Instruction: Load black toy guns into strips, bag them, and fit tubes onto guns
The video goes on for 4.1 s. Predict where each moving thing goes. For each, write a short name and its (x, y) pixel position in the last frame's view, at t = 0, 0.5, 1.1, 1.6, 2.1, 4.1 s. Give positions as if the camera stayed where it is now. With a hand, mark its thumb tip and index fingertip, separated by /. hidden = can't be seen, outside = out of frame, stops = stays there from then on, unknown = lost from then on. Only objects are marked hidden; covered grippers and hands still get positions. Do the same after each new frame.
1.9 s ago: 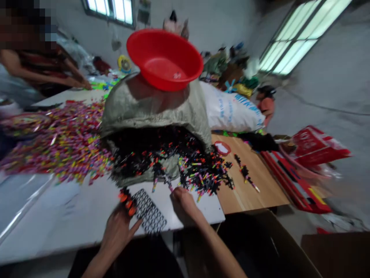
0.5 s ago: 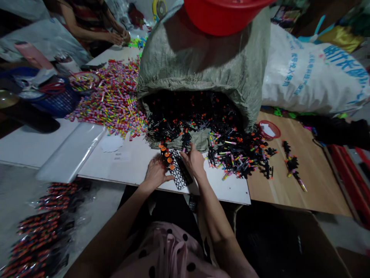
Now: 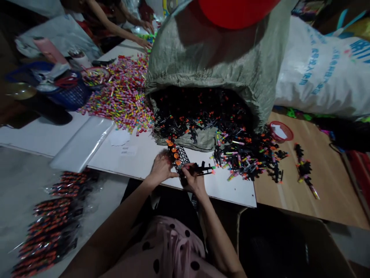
black plastic holder strip: (182, 160) (183, 167) (183, 159) (181, 153) (185, 168) (186, 160)
black toy gun with orange cap: (199, 168) (177, 166) (182, 161) (179, 160) (182, 167) (178, 164)
black toy gun with orange cap: hidden hidden (203, 167) (179, 167) (179, 174) (175, 172)
left hand: (177, 174)/(175, 161) (174, 171)/(173, 163) (179, 169)/(177, 156) (173, 166)/(174, 163) (172, 169)/(169, 169) (173, 166)/(173, 166)
right hand: (181, 168)/(181, 167) (193, 161)/(188, 160) (186, 167)/(187, 168) (184, 167)/(183, 166) (215, 142)/(208, 143) (184, 174)/(184, 173)

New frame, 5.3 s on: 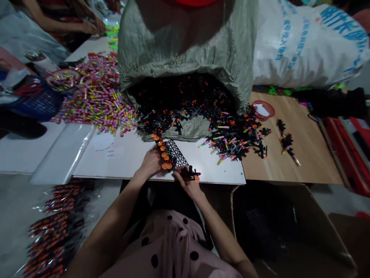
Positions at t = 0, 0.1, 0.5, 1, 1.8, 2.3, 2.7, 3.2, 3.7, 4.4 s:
black plastic holder strip: (176, 154) (176, 157) (176, 158) (179, 157) (176, 158) (172, 155) (179, 155) (180, 154) (176, 155) (177, 163)
black toy gun with orange cap: (189, 174) (186, 183) (169, 172) (169, 171) hidden hidden hidden hidden hidden (161, 187)
black toy gun with orange cap: hidden hidden hidden (197, 155) (188, 183) hidden hidden hidden hidden (167, 192)
black toy gun with orange cap: hidden hidden hidden hidden hidden hidden hidden (218, 142) (201, 167) (197, 150)
left hand: (164, 162)/(164, 164) (164, 162)/(164, 164) (161, 160)/(161, 163) (168, 165)/(166, 153) (190, 164)/(183, 162) (195, 168)/(182, 161) (186, 166)/(179, 167) (186, 164)/(174, 167) (185, 160)/(174, 165) (176, 132)/(172, 142)
right hand: (176, 173)/(176, 172) (175, 175)/(175, 175) (193, 156)/(190, 154) (195, 170)/(196, 161) (177, 177)/(176, 177) unknown

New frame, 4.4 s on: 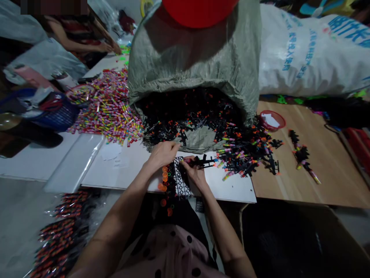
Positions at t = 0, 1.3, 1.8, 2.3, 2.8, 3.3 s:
black toy gun with orange cap: hidden hidden hidden (192, 156) (202, 158) (180, 162)
left hand: (180, 144)/(177, 155) (174, 142)/(172, 149) (179, 148)/(177, 150) (174, 149)/(177, 150) (178, 142)/(176, 138) (179, 142)/(177, 145)
right hand: (182, 162)/(182, 163) (209, 152)/(204, 150) (222, 149)/(217, 148) (196, 172)/(194, 173) (188, 165)/(187, 159) (179, 164)/(177, 162)

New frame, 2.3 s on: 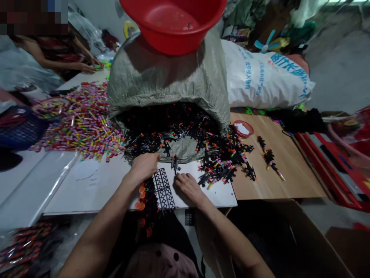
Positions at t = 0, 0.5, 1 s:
black toy gun with orange cap: (175, 164) (185, 166) (164, 172)
left hand: (155, 158)/(159, 159) (158, 152)/(157, 147) (160, 151)/(159, 154)
right hand: (180, 180)/(177, 181) (171, 173)/(170, 167) (162, 173)/(160, 172)

